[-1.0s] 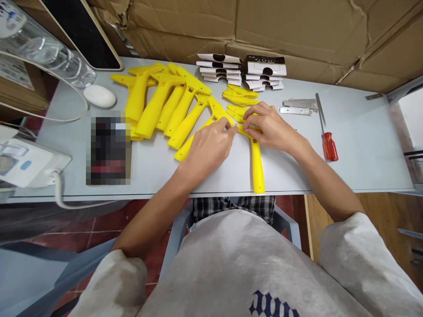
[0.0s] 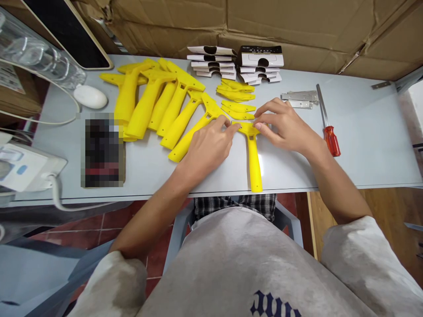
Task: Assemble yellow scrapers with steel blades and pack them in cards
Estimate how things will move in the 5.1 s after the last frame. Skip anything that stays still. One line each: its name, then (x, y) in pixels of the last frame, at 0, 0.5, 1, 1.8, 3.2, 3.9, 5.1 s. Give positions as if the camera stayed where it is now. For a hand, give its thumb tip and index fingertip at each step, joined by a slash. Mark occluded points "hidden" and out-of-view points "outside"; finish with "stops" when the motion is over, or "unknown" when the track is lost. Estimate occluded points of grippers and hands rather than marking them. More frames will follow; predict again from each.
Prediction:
yellow plastic scraper: (253, 152) (253, 153) (253, 152) (253, 154) (252, 153) (252, 153) (243, 158)
steel scraper blade: (247, 122) (247, 122) (246, 121) (247, 122) (250, 123) (250, 123) (254, 132)
left hand: (230, 135)/(240, 127) (230, 137)/(241, 127) (229, 137)/(238, 126) (230, 137)/(239, 127) (236, 152)/(238, 144) (230, 159)/(236, 146) (244, 153)/(243, 134)
right hand: (256, 126)/(254, 127) (258, 126)/(254, 127) (256, 126)/(253, 128) (255, 133)/(253, 133) (275, 157)/(271, 160) (277, 163)/(271, 145) (273, 162)/(268, 149)

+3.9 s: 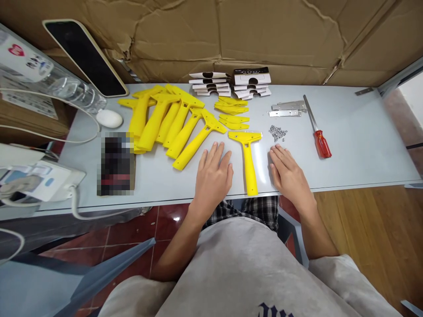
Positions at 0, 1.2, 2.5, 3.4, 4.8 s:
yellow plastic scraper: (248, 158) (240, 163) (237, 164) (237, 164) (224, 172)
steel scraper blade: (245, 132) (249, 140) (247, 142) (248, 142) (242, 137)
left hand: (228, 165)/(233, 153) (241, 159)/(239, 142) (240, 162)/(239, 147) (239, 161)/(238, 148) (236, 161)/(234, 166)
right hand: (272, 166)/(266, 150) (268, 166)/(264, 154) (256, 145)/(244, 142) (257, 143)/(253, 141) (273, 142)/(271, 145)

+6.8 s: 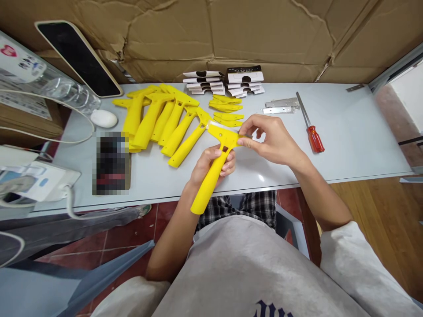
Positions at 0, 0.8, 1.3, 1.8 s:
yellow plastic scraper: (215, 166) (221, 167) (221, 165) (223, 153)
steel scraper blade: (224, 128) (230, 132) (230, 130) (229, 120)
red-handled screwdriver: (309, 124) (309, 124) (309, 125) (331, 117)
left hand: (230, 152)/(228, 155) (236, 156)/(232, 156) (238, 156)/(231, 153) (238, 146)/(231, 143)
right hand: (231, 142)/(240, 137) (234, 143)/(242, 135) (308, 132)/(316, 123) (334, 132)/(331, 128)

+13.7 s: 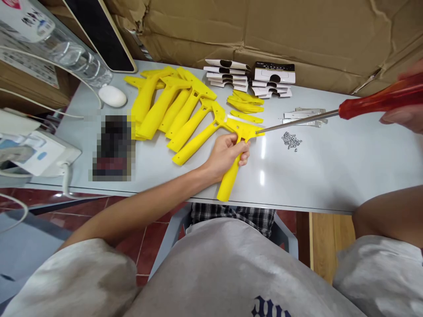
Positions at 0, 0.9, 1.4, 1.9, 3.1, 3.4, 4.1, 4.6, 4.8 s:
yellow plastic scraper: (235, 157) (236, 158) (236, 158) (230, 151) (244, 154) (247, 154) (250, 159) stops
steel scraper blade: (244, 121) (246, 121) (246, 121) (239, 113) (254, 126) stops
red-handled screwdriver: hidden hidden hidden hidden (314, 132) (313, 132) (304, 133) (314, 137) (314, 137)
left hand: (257, 146)/(246, 147) (255, 148)/(247, 147) (254, 150)/(246, 148) (244, 134)/(238, 141) (249, 145)/(248, 137) (255, 144)/(250, 138) (253, 137)/(251, 132) (239, 167)/(243, 148) (237, 166)/(244, 148)

